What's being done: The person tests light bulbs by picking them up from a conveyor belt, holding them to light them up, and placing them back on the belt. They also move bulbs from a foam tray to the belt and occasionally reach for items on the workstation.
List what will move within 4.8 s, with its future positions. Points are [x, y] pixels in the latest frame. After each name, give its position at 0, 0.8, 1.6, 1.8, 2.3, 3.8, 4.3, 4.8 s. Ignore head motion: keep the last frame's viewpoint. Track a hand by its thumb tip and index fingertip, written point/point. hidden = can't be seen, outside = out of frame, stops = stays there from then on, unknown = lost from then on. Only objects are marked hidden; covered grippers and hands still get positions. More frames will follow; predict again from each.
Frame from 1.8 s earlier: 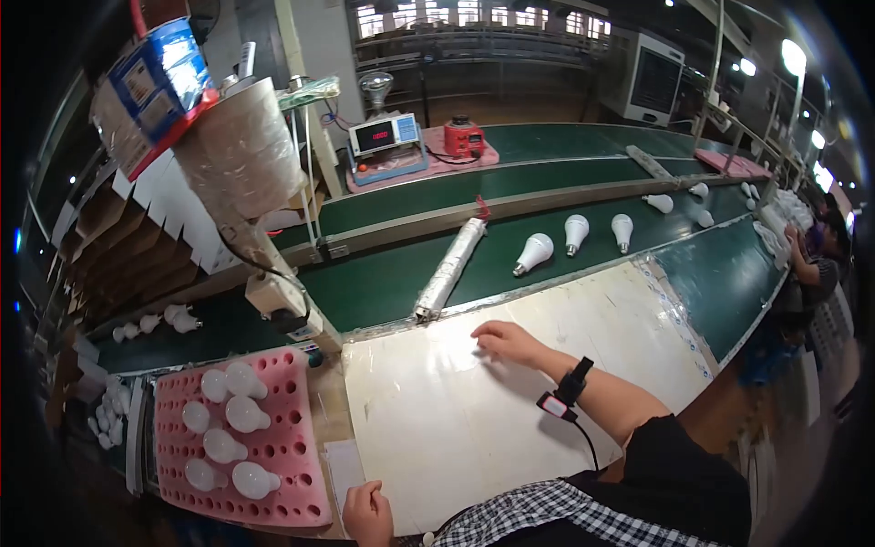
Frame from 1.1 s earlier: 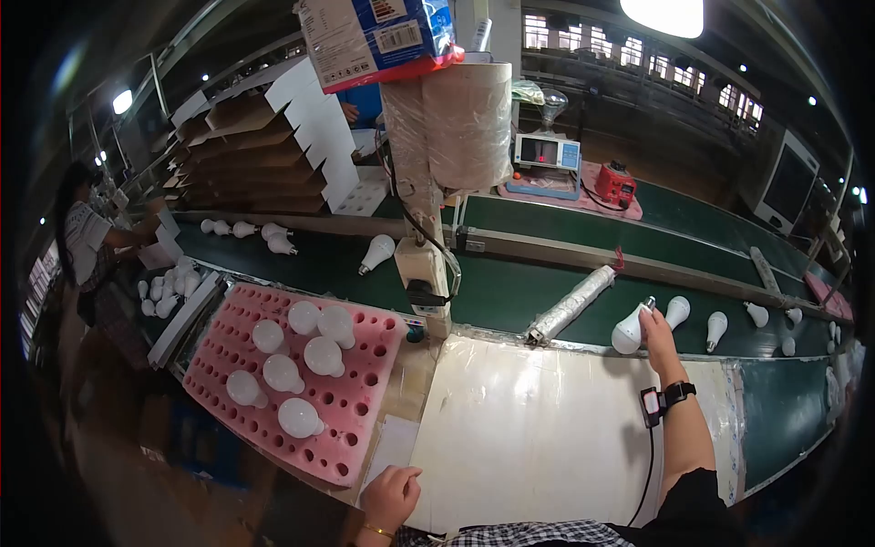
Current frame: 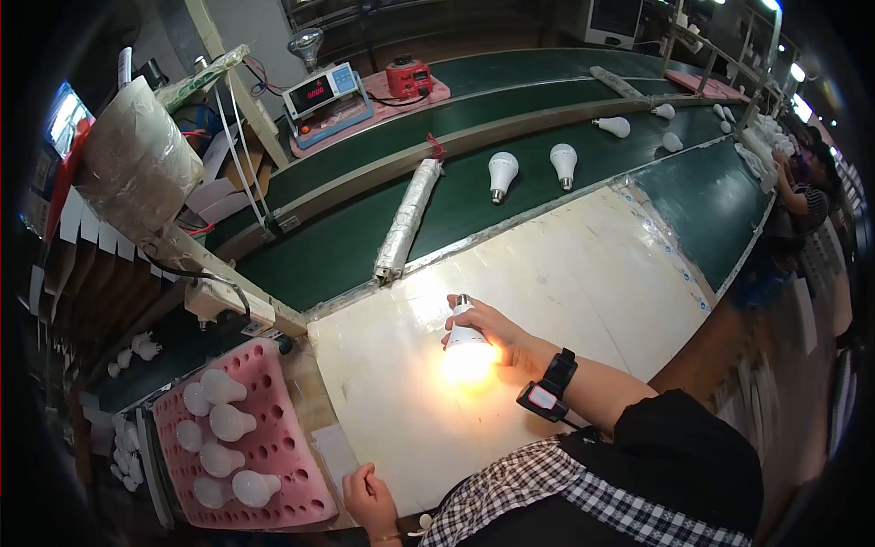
white light bulb: [468, 345] [456, 327] [264, 255] stops
white light bulb: [502, 174] [502, 174] [435, 224] [421, 295] [404, 385] [339, 250] [291, 234] [291, 234]
white light bulb: [563, 163] [563, 163] [563, 163] [563, 163] [563, 163] [563, 163] [477, 195] [476, 317]
right hand: [456, 321]/[450, 302] [445, 292]/[442, 286] [459, 213]/[453, 197] [465, 243]/[445, 245] [442, 331]/[428, 325] [397, 246]/[389, 232] [470, 225]/[463, 208] [470, 293]/[452, 286]

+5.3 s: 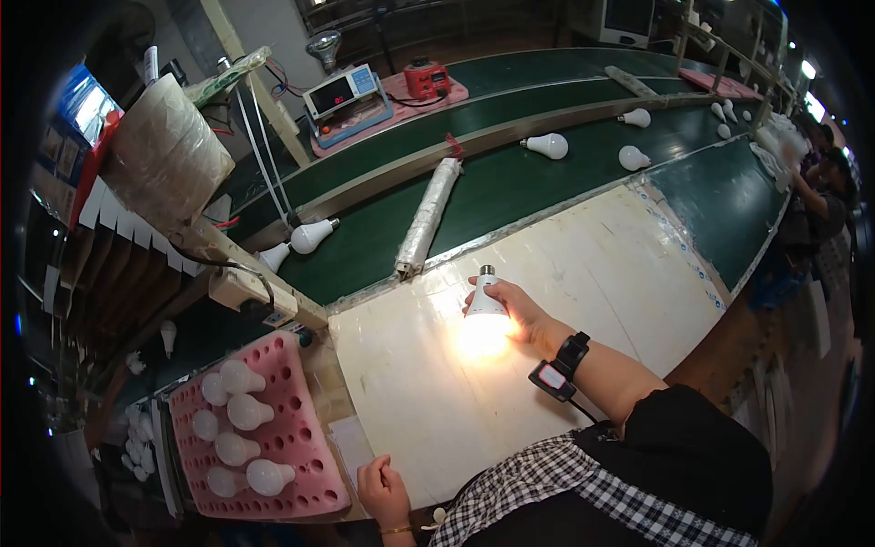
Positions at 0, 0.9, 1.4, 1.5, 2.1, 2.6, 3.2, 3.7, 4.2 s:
white light bulb: [485, 312] [292, 251] stops
right hand: [486, 290]/[471, 282] [455, 288]/[442, 284] [464, 297]/[450, 294] stops

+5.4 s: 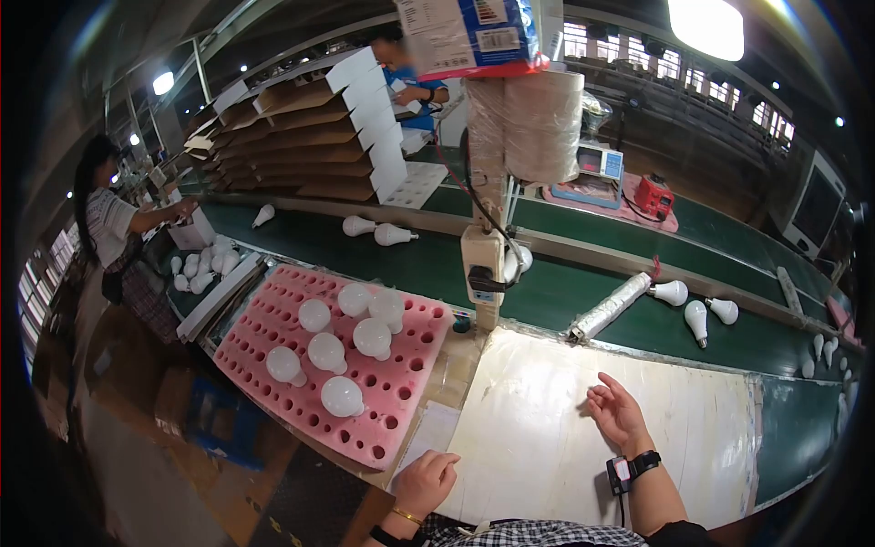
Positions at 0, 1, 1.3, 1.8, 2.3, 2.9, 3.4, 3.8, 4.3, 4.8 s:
white light bulb: [697, 321] [716, 292] [732, 311] [755, 324] [721, 341] [624, 390] [617, 384] [637, 377] [612, 435] [582, 537]
left hand: [450, 467]/[456, 462] [450, 468]/[456, 459] [454, 467]/[459, 458] [454, 466]/[458, 458] [463, 458]/[464, 446] [544, 445]/[530, 406] [541, 443]/[527, 407] [532, 445]/[515, 412] [521, 454]/[508, 420] [534, 470]/[518, 427]
right hand: [612, 385]/[600, 376] [685, 323]/[682, 318] [634, 364]/[655, 346] [628, 376]/[650, 349] [600, 394]/[611, 370] [566, 436]/[563, 417] [565, 435]/[560, 415] [559, 436]/[552, 416] [627, 246]/[618, 235] [545, 35]/[523, 51]

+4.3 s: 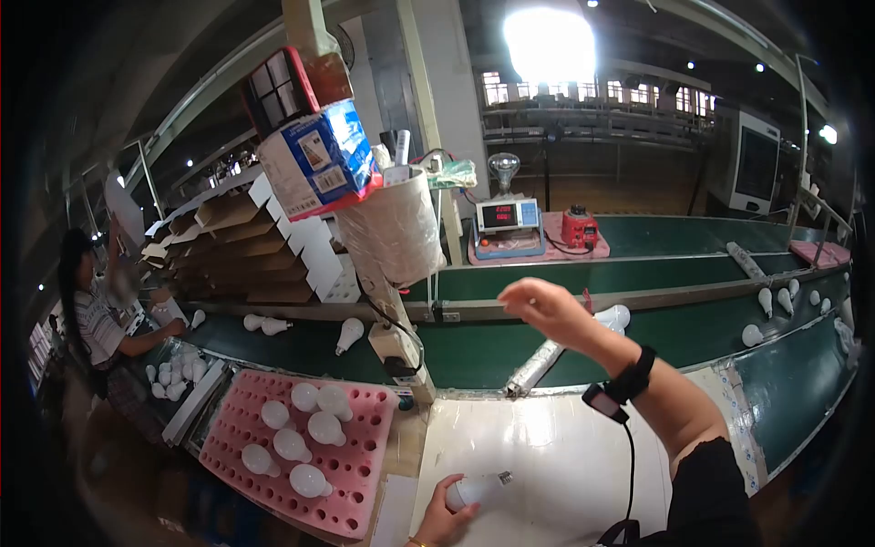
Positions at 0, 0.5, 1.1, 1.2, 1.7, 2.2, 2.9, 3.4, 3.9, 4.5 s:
left hand: [477, 506]/[459, 479] [484, 519]/[465, 484] [488, 517]/[466, 482] [490, 516]/[466, 482] [487, 514]/[467, 478] [495, 505]/[473, 475] [482, 505]/[462, 480] [477, 509]/[462, 479] stops
right hand: [509, 311]/[500, 303] [385, 145]/[378, 160] [378, 165]/[381, 171] [381, 172]/[389, 176] [386, 170]/[394, 183] [375, 175]/[384, 180] [385, 181]/[397, 185] [406, 165]/[402, 158] [504, 418]/[500, 392] [567, 439]/[565, 430]

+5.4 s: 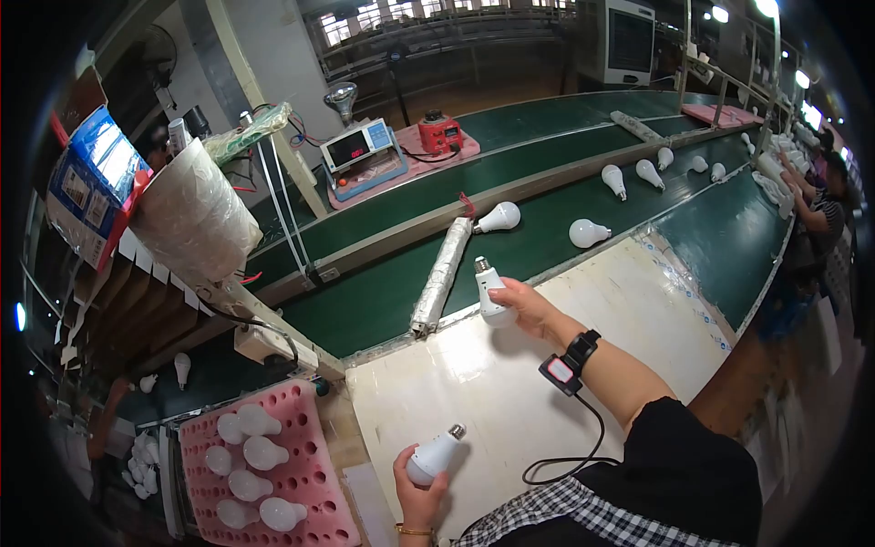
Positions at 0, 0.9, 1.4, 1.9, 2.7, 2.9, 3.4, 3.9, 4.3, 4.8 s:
white light bulb: [491, 293] [502, 350] [491, 351] [295, 308] stops
white light bulb: [500, 217] [500, 217] [500, 217] [500, 217] [500, 217] [500, 217] [500, 217] [500, 217] [500, 217] [492, 241]
white light bulb: [588, 232] [588, 232] [588, 232] [537, 217] [489, 342] [488, 341] [491, 341] [494, 340] [436, 273] [341, 288]
right hand: [490, 292]/[483, 285] [499, 332]/[483, 342] [483, 328]/[471, 336] [533, 227]/[541, 203] [500, 335]/[479, 349] [499, 334]/[481, 350] [494, 350]/[490, 352] [493, 350]/[489, 352] [445, 284]/[441, 291] [495, 246]/[502, 238]

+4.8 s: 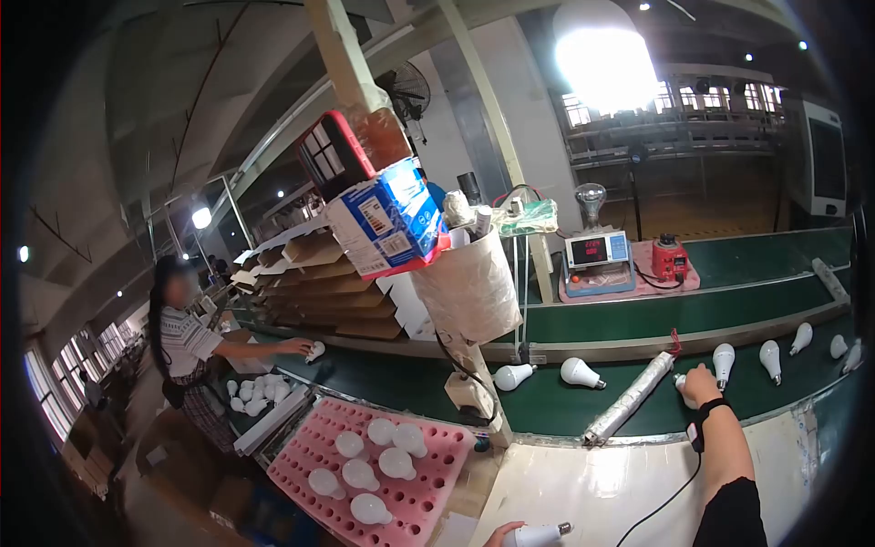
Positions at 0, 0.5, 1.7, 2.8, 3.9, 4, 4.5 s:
white light bulb: [682, 383] [650, 494] [646, 500] [585, 406] stops
left hand: outside/[518, 524] outside/[524, 529] outside/[520, 524] outside/[519, 527] outside/[533, 526] outside/[534, 527] outside/[541, 542]
right hand: [682, 389]/[691, 383] [661, 466]/[651, 467] [658, 482]/[643, 473] [610, 371]/[608, 367] unknown

